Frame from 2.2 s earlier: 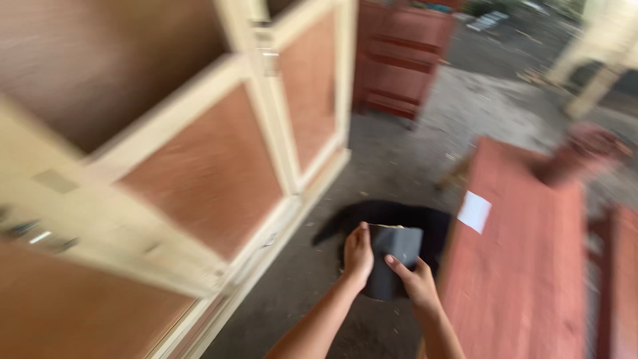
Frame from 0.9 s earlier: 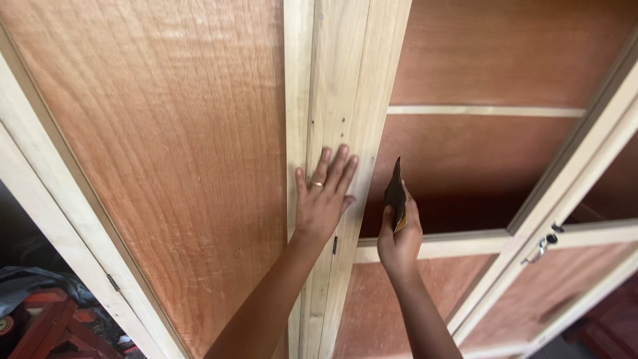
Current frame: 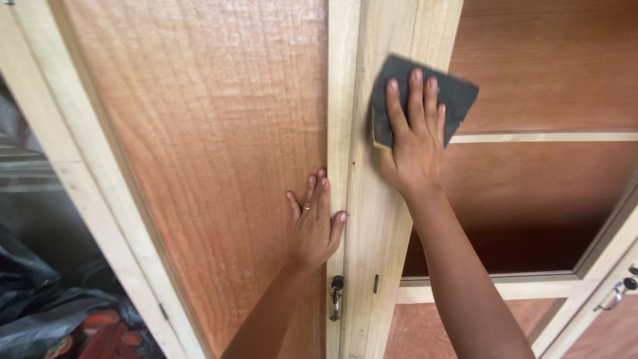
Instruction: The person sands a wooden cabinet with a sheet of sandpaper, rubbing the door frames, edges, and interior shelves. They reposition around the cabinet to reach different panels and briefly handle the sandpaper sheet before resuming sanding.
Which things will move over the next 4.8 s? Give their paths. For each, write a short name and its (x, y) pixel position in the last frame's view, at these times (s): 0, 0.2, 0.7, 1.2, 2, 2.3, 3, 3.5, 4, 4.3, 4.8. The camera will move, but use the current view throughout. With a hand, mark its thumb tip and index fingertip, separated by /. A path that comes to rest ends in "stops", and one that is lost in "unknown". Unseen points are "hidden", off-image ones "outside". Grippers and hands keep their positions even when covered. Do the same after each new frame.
dark gray sandpaper sheet: (421, 105) (404, 213) (408, 138) (398, 212) (390, 275) (406, 203) (387, 275) (395, 233) (416, 222) (413, 277) (412, 307)
left hand: (352, 200)/(327, 157) (349, 197)/(328, 159) (348, 200)/(330, 164) (351, 202)/(329, 164) (345, 229)/(330, 197) (345, 228)/(330, 197) (343, 231)/(329, 202) (339, 236)/(325, 209) (361, 249)/(324, 214) (365, 251)/(325, 216) (363, 252)/(325, 220)
right hand: (369, 135)/(379, 51) (367, 213)/(366, 153) (349, 120)/(349, 36) unknown

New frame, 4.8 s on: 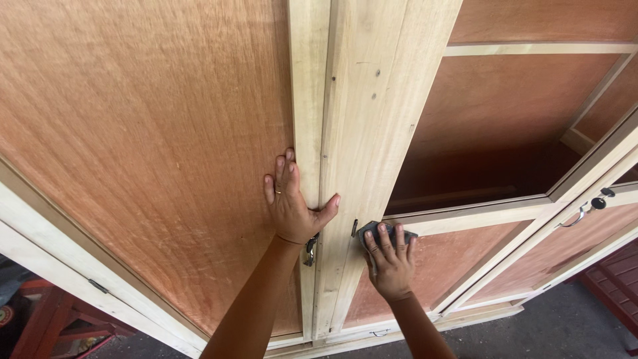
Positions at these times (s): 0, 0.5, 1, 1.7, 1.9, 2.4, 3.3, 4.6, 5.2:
dark gray sandpaper sheet: (385, 240) (417, 219) (435, 215) (491, 216) (430, 221) (448, 220) (443, 212) (396, 230) (393, 223)
left hand: (337, 193)/(290, 160) (328, 195)/(282, 162) (377, 221)/(374, 200) (405, 217)/(413, 200) (414, 212)/(419, 194) (411, 201)/(409, 178) (397, 196)/(396, 175) (338, 212)/(318, 194) (337, 212)/(319, 195)
right hand: (371, 257)/(368, 235) (419, 228)/(416, 208) (430, 217)/(412, 212) (472, 218)/(464, 208) (442, 228)/(429, 223) (433, 229)/(430, 215) (425, 229)/(424, 205) (372, 246)/(362, 215) (376, 242)/(366, 213)

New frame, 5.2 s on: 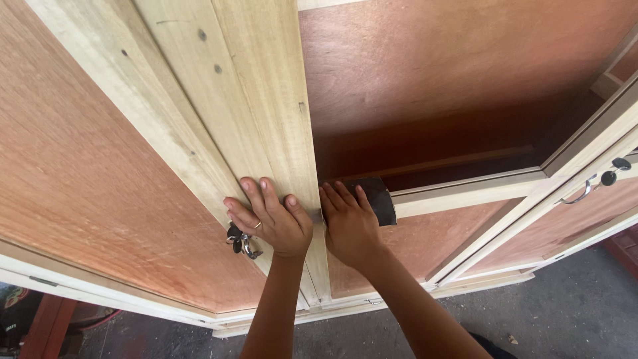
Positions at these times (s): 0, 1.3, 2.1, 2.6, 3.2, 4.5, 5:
dark gray sandpaper sheet: (359, 203) (381, 204) (465, 174) (474, 195) (465, 178) (377, 192) (346, 202)
left hand: (287, 197)/(262, 179) (307, 200)/(291, 178) (438, 171)/(433, 144) (436, 169)/(418, 142) (437, 168)/(418, 140) (326, 223)/(329, 213) (255, 251)/(243, 228)
right hand: (339, 226)/(329, 193) (386, 220)/(375, 185) (501, 197)/(494, 159) (500, 203)/(496, 162) (491, 200)/(488, 163) (380, 206)/(389, 177) (348, 230)/(347, 216)

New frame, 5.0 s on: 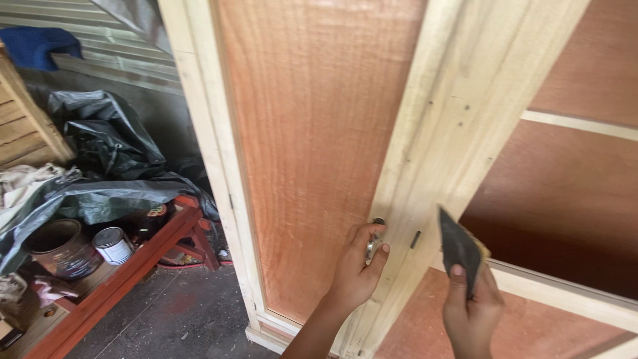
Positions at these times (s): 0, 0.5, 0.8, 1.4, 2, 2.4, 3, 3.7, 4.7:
dark gray sandpaper sheet: (460, 249) (301, 183) (229, 58) outside (213, 82) (188, 132) (122, 54) (175, 122) (163, 41)
left hand: (385, 245)/(382, 226) (254, 198)/(251, 174) (211, 158)/(209, 138) (181, 132)/(181, 115) (189, 96)/(192, 82) (181, 65)/(207, 58) (199, 63)/(221, 46) (168, 29)/(184, 1) (179, 39)/(200, 15)
right hand: (454, 270)/(454, 262) (299, 187)/(304, 170) (211, 77)/(202, 32) outside (190, 101)/(168, 34) (176, 121)/(169, 72) (113, 33)/outside (165, 99)/(172, 57) (158, 27)/outside

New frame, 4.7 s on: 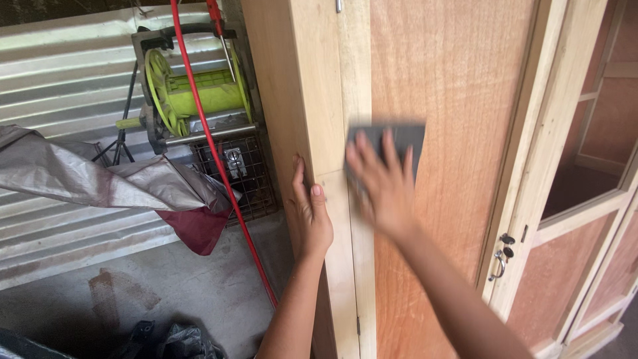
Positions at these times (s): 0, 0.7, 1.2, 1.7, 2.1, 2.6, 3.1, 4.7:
dark gray sandpaper sheet: (385, 158) (382, 196) (351, 278) (360, 195) (352, 226) (353, 289) (351, 90) hidden
left hand: (318, 160)/(297, 131) (322, 140)/(302, 111) (296, 186)/(280, 164) (271, 210)/(273, 201) (284, 199)/(291, 192) (248, 222)/(252, 215) (253, 200)/(264, 195) (292, 222)/(300, 218)
right hand: (316, 153)/(302, 81) (322, 191)/(316, 118) (309, 290)/(310, 228) (281, 198)/(301, 113) (298, 251)/(298, 171) (303, 302)/(301, 241) (260, 116)/outside unknown

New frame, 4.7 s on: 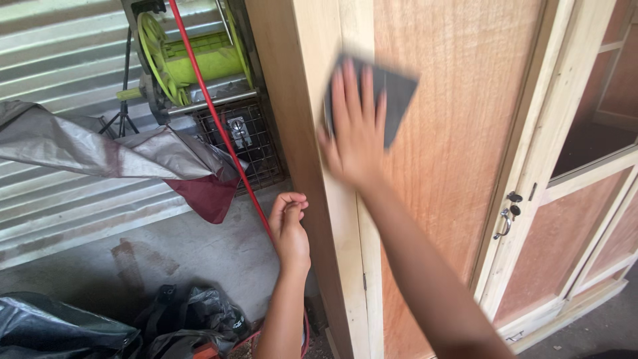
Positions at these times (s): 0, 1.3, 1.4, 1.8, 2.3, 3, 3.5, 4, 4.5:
dark gray sandpaper sheet: hidden (374, 220) (362, 217) (362, 253) (353, 286) (367, 304) (373, 281) (374, 283) (375, 315)
left hand: (297, 184)/(305, 181) (320, 217)/(310, 196) (321, 220)/(311, 199) (323, 230)/(322, 211) (345, 241)/(341, 214) (352, 248)/(350, 222) (350, 246)/(347, 221) (360, 251)/(357, 226) (362, 256)/(360, 230)

